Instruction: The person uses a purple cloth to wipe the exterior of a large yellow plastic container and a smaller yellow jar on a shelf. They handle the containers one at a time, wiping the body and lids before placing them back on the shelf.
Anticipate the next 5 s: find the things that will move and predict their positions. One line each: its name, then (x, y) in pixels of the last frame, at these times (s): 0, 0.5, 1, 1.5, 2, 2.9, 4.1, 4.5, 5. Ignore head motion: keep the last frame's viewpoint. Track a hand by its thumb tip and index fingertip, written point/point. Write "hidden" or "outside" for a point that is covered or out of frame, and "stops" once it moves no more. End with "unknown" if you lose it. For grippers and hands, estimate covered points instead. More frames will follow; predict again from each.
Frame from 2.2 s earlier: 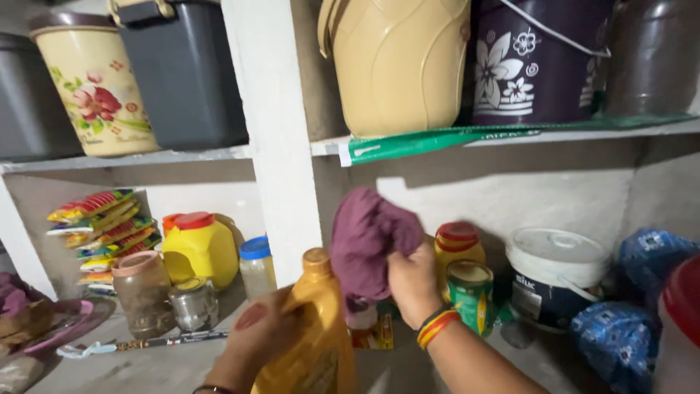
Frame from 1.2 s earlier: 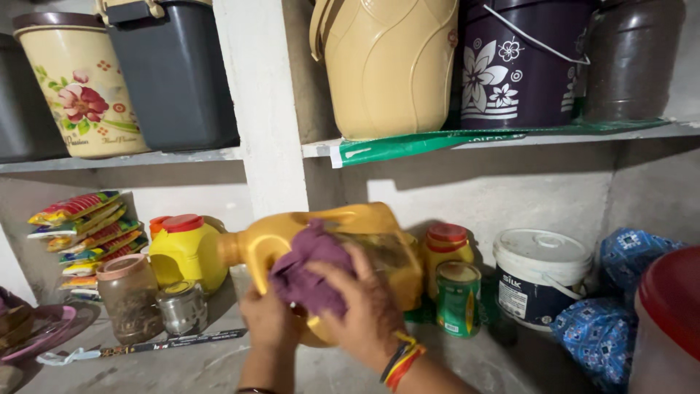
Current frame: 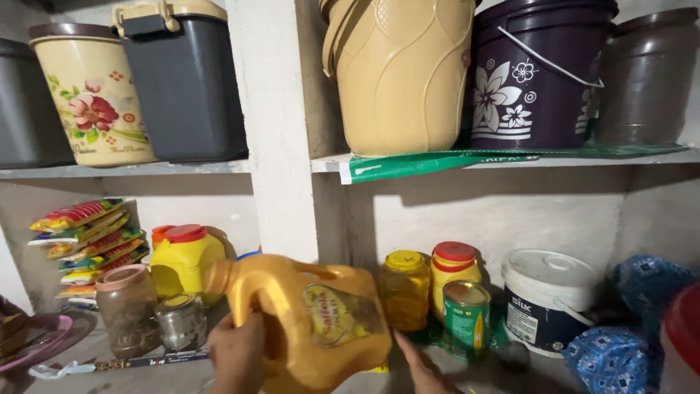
large golden-yellow plastic jug: (306, 320) (363, 240) (359, 224) (360, 235) (363, 251) (367, 266) stops
clear jar of yellow powder: (405, 295) (405, 295) (405, 295) (405, 295) (405, 295) (412, 282) outside outside (339, 388)
round yellow jar lid: (405, 260) (405, 260) (405, 260) (405, 260) (405, 260) (411, 260) (352, 345) (351, 335) (341, 331)
left hand: (256, 313)/(260, 314) (345, 231)/(342, 237) (350, 227)/(342, 233) (359, 238)/(351, 237) (357, 231)/(353, 234) (427, 275)/(394, 249) (371, 371)/(356, 325) (373, 338)/(343, 322) (364, 356)/(322, 335)
right hand: (383, 358)/(422, 312) (391, 312)/(409, 283) (418, 328)/(418, 319) (426, 335)/(426, 327) (436, 306)/(436, 299) (450, 314)/(446, 287) outside/(357, 327) outside/(363, 324) outside/(357, 320)

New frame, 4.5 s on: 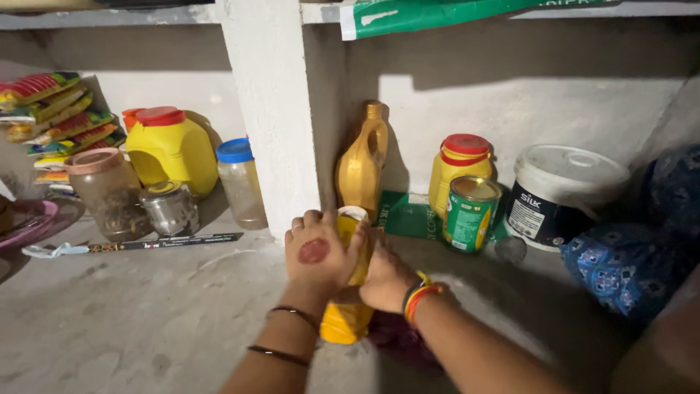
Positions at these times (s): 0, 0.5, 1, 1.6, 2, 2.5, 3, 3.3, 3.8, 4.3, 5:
purple cloth: (400, 339) (400, 339) (385, 334) (379, 284) (392, 307) (415, 353) (423, 342) (444, 377) (452, 373) (433, 365) (404, 369)
clear jar of yellow powder: (347, 301) (330, 293) (331, 316) stops
round yellow jar lid: (346, 232) (334, 228) (328, 199) (360, 188) (362, 224) (369, 247) (371, 254) (375, 232) (386, 247) (386, 271) (341, 267)
left hand: (370, 235)/(336, 218) (360, 255)/(312, 231) (354, 215)/(302, 193) (327, 183)/(356, 176) (328, 194)/(367, 185) (328, 215)/(367, 202) (327, 218)/(363, 197) (332, 211)/(362, 198) (345, 227)/(375, 206) (360, 244)/(369, 212) (299, 233)/(319, 219)
right hand: (336, 294)/(360, 221) (325, 298)/(352, 217) (370, 335)/(382, 287) (378, 247)/(364, 207) (382, 240)/(368, 216) (382, 253)/(371, 244) (381, 245)/(386, 219) (371, 250)/(375, 227) (383, 291)/(380, 267) (395, 295)/(401, 273) (379, 343)/(385, 303)

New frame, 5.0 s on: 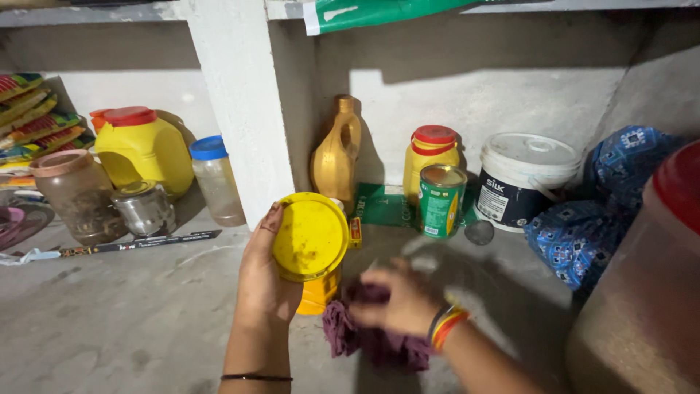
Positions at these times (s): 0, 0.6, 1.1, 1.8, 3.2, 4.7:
purple cloth: (372, 328) (366, 197) (333, 179) (299, 182) (270, 194) (260, 198)
round yellow jar lid: (308, 235) (316, 225) (340, 239) hidden hidden hidden
left hand: (273, 212)/(291, 201) (272, 202)/(309, 187) (290, 203)/(339, 179) (266, 173)/(306, 145) (263, 207)/(310, 174) (275, 197)/(313, 171)
right hand: (353, 314)/(358, 278) (366, 228)/(385, 161) (317, 206)/(329, 147) (293, 203)/(307, 159) (268, 215)/(284, 164) (260, 224)/(280, 171)

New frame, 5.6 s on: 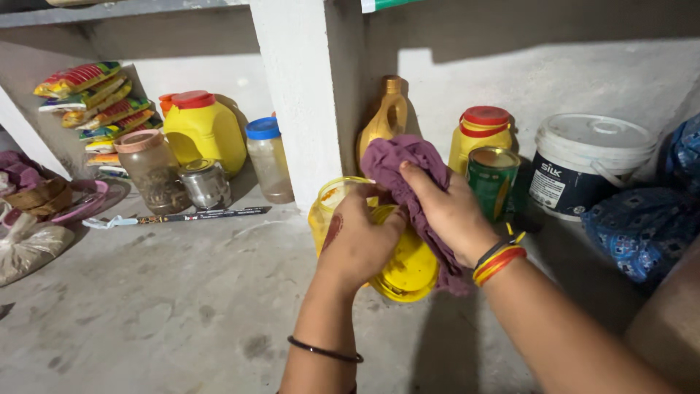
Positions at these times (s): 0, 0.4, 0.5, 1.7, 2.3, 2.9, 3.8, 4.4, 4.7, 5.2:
purple cloth: (413, 192) (441, 229) (433, 222) (386, 251) (400, 262) (410, 251) (398, 255) stops
clear jar of yellow powder: (331, 219) (331, 219) (331, 219) (331, 219) (331, 219) (331, 219) (331, 219) (349, 232) (348, 241) (343, 241)
round yellow jar lid: (402, 260) (387, 212) (383, 202) (352, 204) (351, 219) (368, 223) (355, 180) (344, 195) (333, 190) (331, 192)
left hand: (404, 209)/(381, 188) (363, 172)/(354, 158) (354, 176)/(354, 169) (314, 178)/(354, 158) (321, 193)/(348, 172) (343, 191)/(365, 180) (377, 186)/(345, 168) (305, 173)/(315, 167) (302, 191)/(319, 187) (290, 191)/(320, 186)
right hand: (404, 169)/(396, 172) (431, 155)/(402, 163) (436, 153)/(399, 153) (363, 242)/(369, 199) (370, 232)/(370, 196) (383, 217)/(389, 188) (407, 246)/(413, 228) (344, 160)/(342, 158) (309, 200)/(310, 179) (312, 199)/(318, 183)

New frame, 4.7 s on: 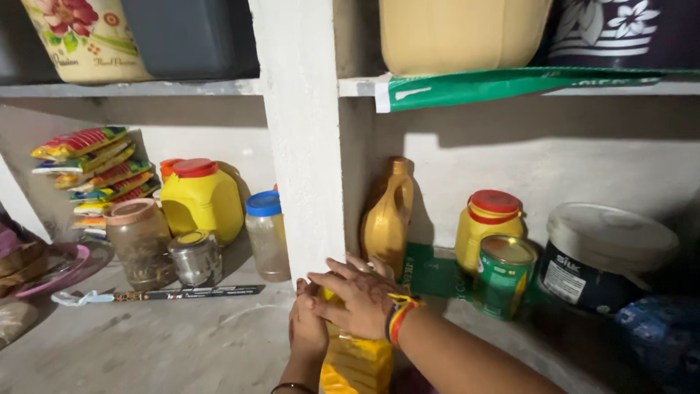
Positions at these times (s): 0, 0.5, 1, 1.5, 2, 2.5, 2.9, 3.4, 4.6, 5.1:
purple cloth: (413, 383) (413, 383) (413, 383) (413, 383) (413, 383) (427, 393) (476, 352) (360, 342) (380, 356) (387, 348)
clear jar of yellow powder: (357, 356) (344, 350) (344, 355) (353, 354) (355, 351) (383, 374) (402, 387) hidden (353, 365) (355, 373)
round yellow jar lid: (341, 293) (339, 296) (343, 302) (344, 297) (346, 297) (361, 287) (352, 306) (334, 282) (328, 296) (325, 314)
left hand: (304, 285)/(322, 276) (290, 286)/(323, 277) (291, 288)/(320, 280) (297, 287)/(322, 281) (303, 285)/(323, 280) (393, 288)/(343, 253) (382, 308)/(344, 280) (351, 271)/(327, 271) (343, 284)/(331, 278) (341, 302)/(331, 287)
right hand: (314, 308)/(315, 277) (317, 306)/(324, 283) (337, 331)/(345, 273) (325, 321)/(326, 280) (342, 299)/(338, 276) outside/(432, 363) (454, 318)/(457, 283) (362, 332)/(363, 301) (361, 290)/(358, 275) (350, 286)/(350, 276)

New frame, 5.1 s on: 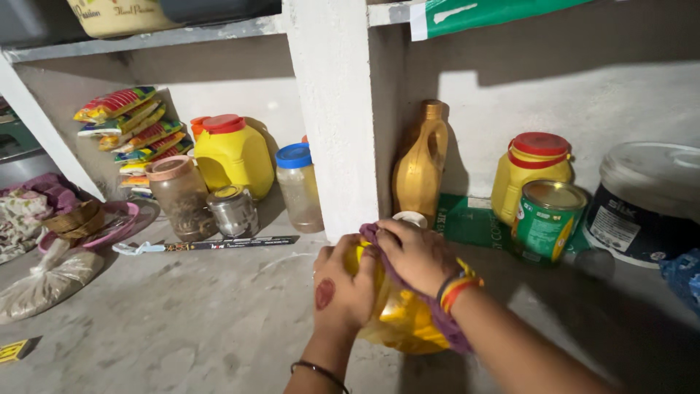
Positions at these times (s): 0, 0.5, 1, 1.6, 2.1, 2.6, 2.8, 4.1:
purple cloth: (421, 293) (433, 316) (430, 307) (438, 310) (471, 348) (466, 332) (411, 338) (486, 361)
clear jar of yellow powder: (399, 309) (392, 307) (400, 311) (401, 308) (408, 321) (388, 325) (370, 339) (420, 358)
round yellow jar lid: (355, 263) (362, 252) (365, 259) (370, 260) (365, 285) (354, 278) (355, 265) (390, 298)
left hand: (371, 250)/(360, 237) (376, 238)/(365, 231) (374, 249)/(365, 237) (376, 250)/(366, 237) (396, 293)/(343, 253) (380, 261)/(355, 251) (377, 245)/(349, 248) (407, 293)/(390, 277)
right hand: (380, 235)/(379, 226) (394, 236)/(391, 222) (395, 252)/(388, 230) (395, 234)/(389, 234) (440, 264)/(438, 263) (437, 263)/(439, 246) (402, 283)/(397, 254) (417, 270)/(413, 276)

